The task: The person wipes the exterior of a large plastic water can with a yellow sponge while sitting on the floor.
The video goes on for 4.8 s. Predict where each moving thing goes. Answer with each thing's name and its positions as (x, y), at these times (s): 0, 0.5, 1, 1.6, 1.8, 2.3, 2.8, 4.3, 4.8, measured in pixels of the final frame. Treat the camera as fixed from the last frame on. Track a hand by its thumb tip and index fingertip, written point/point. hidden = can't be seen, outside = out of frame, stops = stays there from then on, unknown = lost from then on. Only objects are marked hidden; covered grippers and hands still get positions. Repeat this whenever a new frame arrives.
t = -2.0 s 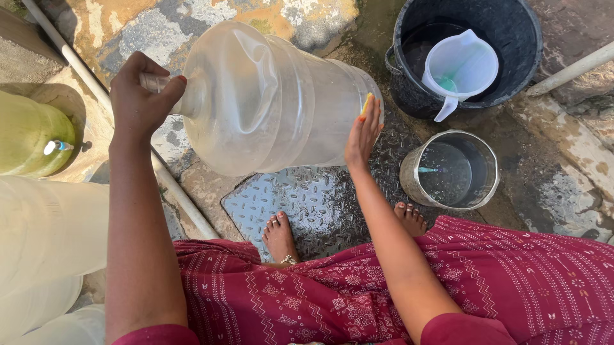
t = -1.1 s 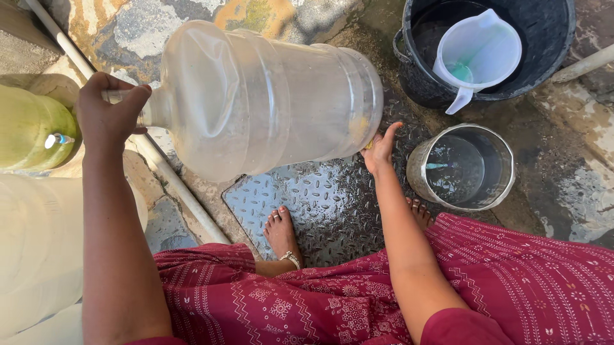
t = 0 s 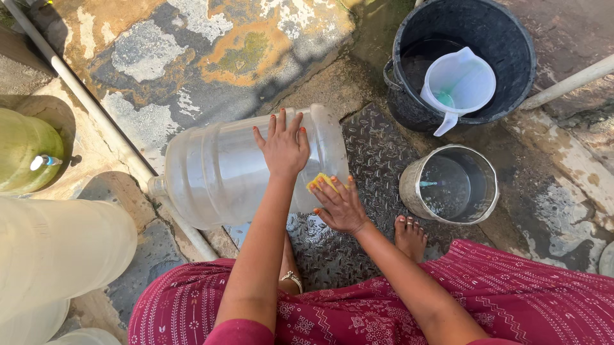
large clear plastic water can: (254, 168) (255, 163) (253, 150) (253, 148) (255, 150) (254, 149) (253, 149) (297, 159) (313, 156)
yellow sponge: (321, 184) (327, 150) (332, 123) (339, 159) (342, 163) (343, 170) (327, 179) (352, 111) (269, 120)
left hand: (300, 128)/(297, 111) (295, 139)/(294, 121) (292, 114)/(295, 102) (291, 115)/(295, 105) (291, 113)/(295, 103) (290, 110)/(295, 102) (290, 109)/(295, 102) (243, 144)/(208, 140) (244, 154)/(229, 144)
right hand: (311, 204)/(308, 179) (338, 119)/(316, 128) (343, 127)/(323, 130) (357, 142)/(324, 150) (367, 136)/(322, 143) (368, 151)/(334, 154) (317, 216)/(310, 178) (334, 137)/(346, 107) (250, 136)/(264, 112)

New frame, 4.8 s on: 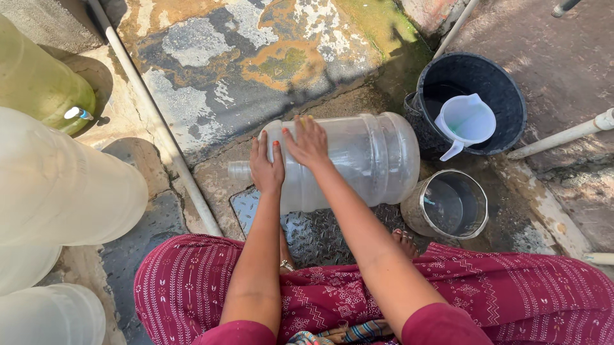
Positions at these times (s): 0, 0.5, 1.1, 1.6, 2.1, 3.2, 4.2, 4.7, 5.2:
yellow sponge: (304, 122) (387, 124) (394, 129) (379, 117) hidden (419, 147) (349, 134) (341, 148) (394, 169)
left hand: (277, 145)/(264, 133) (272, 141)/(265, 129) (275, 140)/(267, 128) (274, 139)/(267, 129) (274, 139)/(268, 128) (269, 139)/(259, 131) (267, 135)/(246, 136) (268, 133)/(247, 133) (269, 131)/(252, 128)
right hand: (285, 131)/(300, 114) (361, 132)/(383, 118) (365, 141)/(389, 124) (363, 120)/(382, 112) (285, 119)/(290, 116) (399, 164)/(425, 146) (332, 158)/(348, 128) (319, 179)/(337, 142) (371, 199)/(388, 161)

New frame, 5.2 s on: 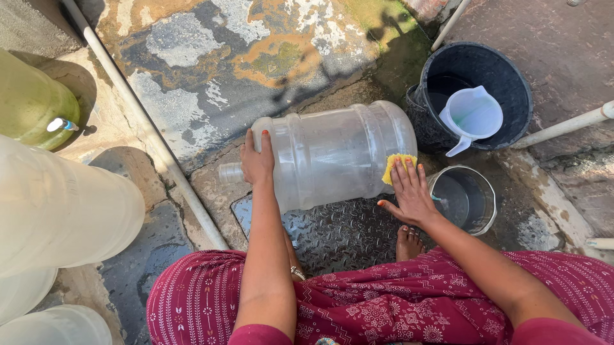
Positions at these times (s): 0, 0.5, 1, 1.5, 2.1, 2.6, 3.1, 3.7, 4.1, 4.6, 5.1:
yellow sponge: (398, 168) (367, 111) (287, 112) (378, 124) (402, 143) (407, 121) (348, 128) (318, 130) (311, 158) (302, 196) (288, 148)
left hand: (267, 133)/(248, 130) (264, 136)/(247, 132) (261, 136)/(247, 130) (260, 133)/(249, 128) (251, 141)/(240, 134) (268, 146)/(247, 136) (265, 138)/(247, 131) stops
right hand: (376, 199)/(392, 159) (336, 122)/(361, 104) (268, 120)/(274, 111) (350, 146)/(378, 117) (381, 163)/(407, 137) (390, 124)/(409, 116) (325, 152)/(345, 122) (304, 145)/(316, 119) (272, 127)/(274, 122) (296, 231)/(290, 198) (282, 181)/(277, 152)

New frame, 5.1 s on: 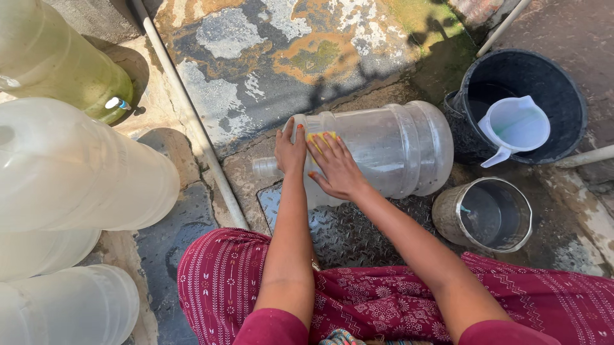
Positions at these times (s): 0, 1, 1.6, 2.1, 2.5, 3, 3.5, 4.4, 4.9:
large clear plastic water can: (368, 154) (355, 158) (359, 156) (363, 155) (363, 156) (364, 153) (362, 151) (361, 142) (359, 163)
yellow sponge: (320, 140) (446, 129) (392, 119) (310, 129) (309, 132) (382, 111) (410, 139) (454, 154) (374, 139)
left hand: (301, 126)/(291, 117) (294, 134)/(271, 130) (297, 131)/(278, 127) (298, 132)/(279, 127) (297, 130)/(279, 125) (301, 128)/(284, 123) (299, 126)/(282, 121) (279, 146)/(277, 139) (297, 140)/(274, 140)
right hand: (312, 172)/(310, 143) (419, 131)/(450, 126) (369, 134)/(390, 110) (310, 139)/(314, 119) (312, 146)/(310, 127) (367, 113)/(381, 103) (390, 160)/(415, 130) (437, 149)/(448, 149) (346, 159)/(372, 130)

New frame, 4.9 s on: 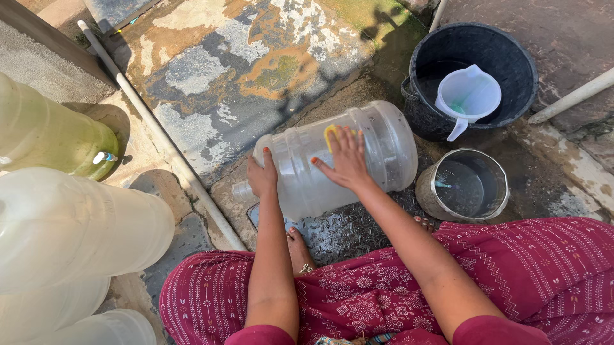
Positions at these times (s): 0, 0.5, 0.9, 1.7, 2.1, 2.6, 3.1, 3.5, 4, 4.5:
large clear plastic water can: (332, 161) (334, 158) (333, 157) (335, 154) (336, 154) (337, 153) (334, 156) (329, 154) (331, 167) (328, 173)
yellow sponge: (335, 136) (384, 123) (340, 150) (338, 121) (332, 136) (326, 155) (297, 173) (407, 125) (391, 115) (340, 136)
left hand: (268, 152)/(249, 157) (270, 145)/(254, 146) (270, 142)/(256, 139) (270, 143)/(260, 137) (268, 145)/(260, 139) (263, 144)/(260, 138) (260, 144)/(257, 141) (258, 168)/(252, 169) (276, 153)/(255, 146) (269, 159)/(253, 153)
right hand: (313, 161)/(333, 129) (358, 150)/(386, 116) (325, 182)/(334, 144) (312, 139)/(329, 118) (286, 117)/(290, 116) (321, 175)/(323, 145) (292, 216)/(291, 178) (384, 137)/(414, 115) (369, 124)/(397, 108) (326, 150)/(340, 124)

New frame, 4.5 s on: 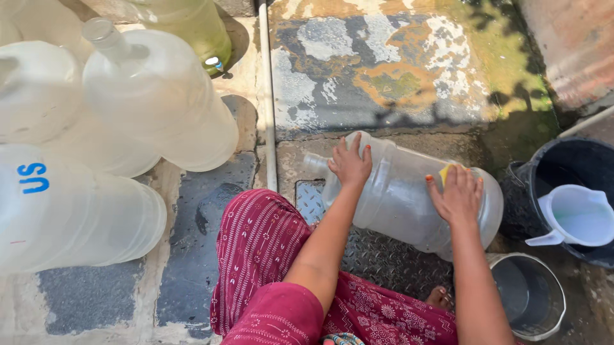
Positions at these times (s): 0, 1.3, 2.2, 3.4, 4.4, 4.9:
large clear plastic water can: (411, 196) (423, 197) (421, 202) (417, 201) (419, 202) (421, 204)
yellow sponge: (448, 174) (402, 162) hidden (440, 175) stops
left hand: (369, 149)/(359, 134) (379, 150)/(377, 136) (376, 153)/(376, 140) (375, 145)/(370, 135) (381, 152)/(371, 134) (384, 122)/(358, 91)
right hand: (427, 177)/(454, 164) (392, 169)/(405, 151) (420, 150)/(425, 150) (425, 179)/(447, 167) stops

